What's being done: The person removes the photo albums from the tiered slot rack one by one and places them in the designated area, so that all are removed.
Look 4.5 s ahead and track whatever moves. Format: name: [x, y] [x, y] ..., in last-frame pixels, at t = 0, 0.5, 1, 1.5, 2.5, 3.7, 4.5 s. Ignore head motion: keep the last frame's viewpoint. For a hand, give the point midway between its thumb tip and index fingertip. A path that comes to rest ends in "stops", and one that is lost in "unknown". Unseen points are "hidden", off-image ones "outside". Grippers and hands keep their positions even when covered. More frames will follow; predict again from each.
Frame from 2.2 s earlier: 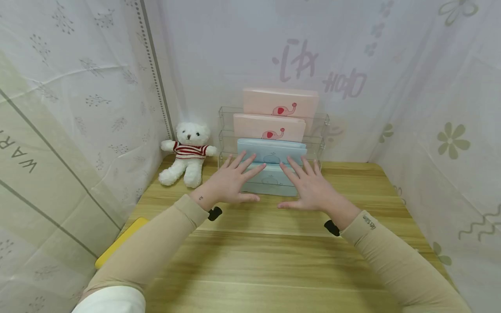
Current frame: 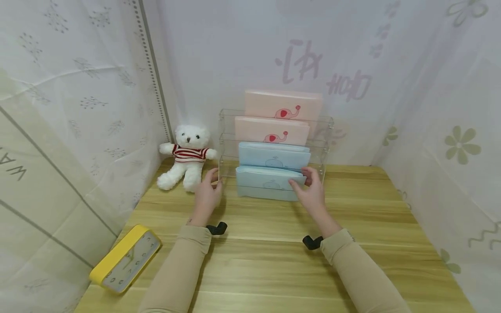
light blue whale photo album: [269, 184] [269, 184] [271, 173] [271, 198] [270, 225] [269, 242] [269, 241]
right hand: [290, 175] [283, 175] [291, 166] [290, 184] [283, 208] [281, 226] [290, 206]

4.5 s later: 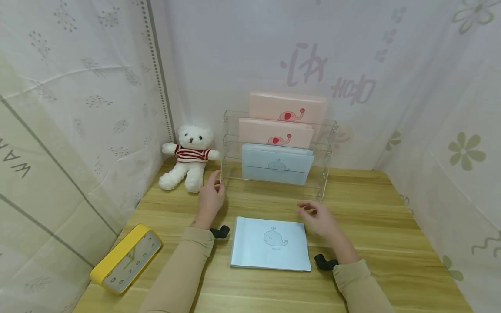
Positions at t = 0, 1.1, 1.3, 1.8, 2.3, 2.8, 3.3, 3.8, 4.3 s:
light blue whale photo album: [271, 243] [271, 243] [271, 243] [271, 243] [271, 243] [271, 243] [271, 243] [271, 243] [271, 263]
light blue whale photo album: [276, 163] [275, 164] [275, 164] [274, 164] [274, 154] [269, 184] [270, 196] [271, 201] [268, 213]
right hand: [293, 209] [291, 150] [286, 153] [285, 153] [290, 148] [282, 173] [282, 184] [279, 187] [276, 197]

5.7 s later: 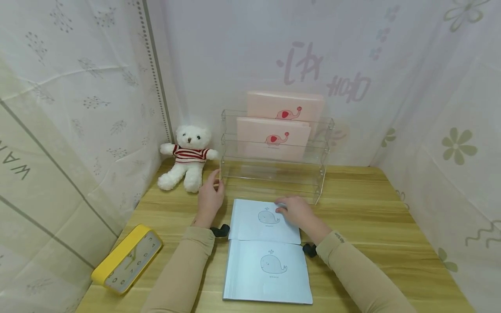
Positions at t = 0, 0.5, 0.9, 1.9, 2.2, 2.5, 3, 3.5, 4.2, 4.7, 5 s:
pink elephant photo album: [272, 138] [272, 138] [272, 138] [271, 138] [271, 137] [280, 120] [319, 152] [363, 160] [354, 178] [339, 185] [337, 184]
right hand: [270, 208] [278, 176] [299, 136] [282, 126] [284, 125] [299, 116] [351, 156] [391, 175] [373, 188] [359, 192] [356, 190]

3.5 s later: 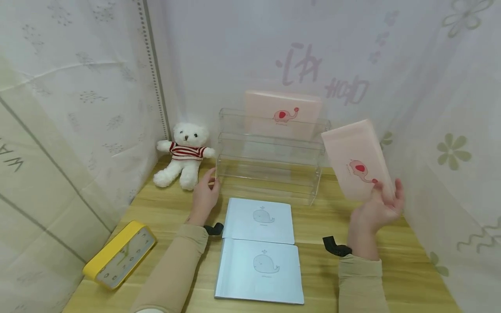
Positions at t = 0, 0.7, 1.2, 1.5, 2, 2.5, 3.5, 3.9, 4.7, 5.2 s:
pink elephant photo album: [357, 163] [349, 180] [334, 187] [332, 186] [331, 186] [328, 186] [328, 186] [326, 185] [322, 185] [322, 185]
right hand: [385, 178] [368, 191] [353, 194] [351, 192] [350, 194] [342, 195] [341, 196] [340, 197] [318, 124] [299, 94]

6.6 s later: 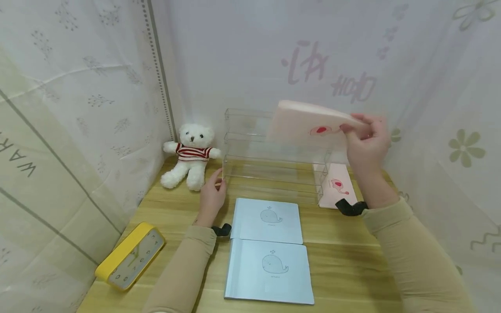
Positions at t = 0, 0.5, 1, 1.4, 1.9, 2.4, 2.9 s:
pink elephant photo album: [315, 127] [325, 181] [340, 207] [344, 216] [348, 227] [346, 235] [346, 235]
right hand: [344, 118] [351, 175] [361, 199] [361, 205] [359, 207] [353, 220] [350, 223]

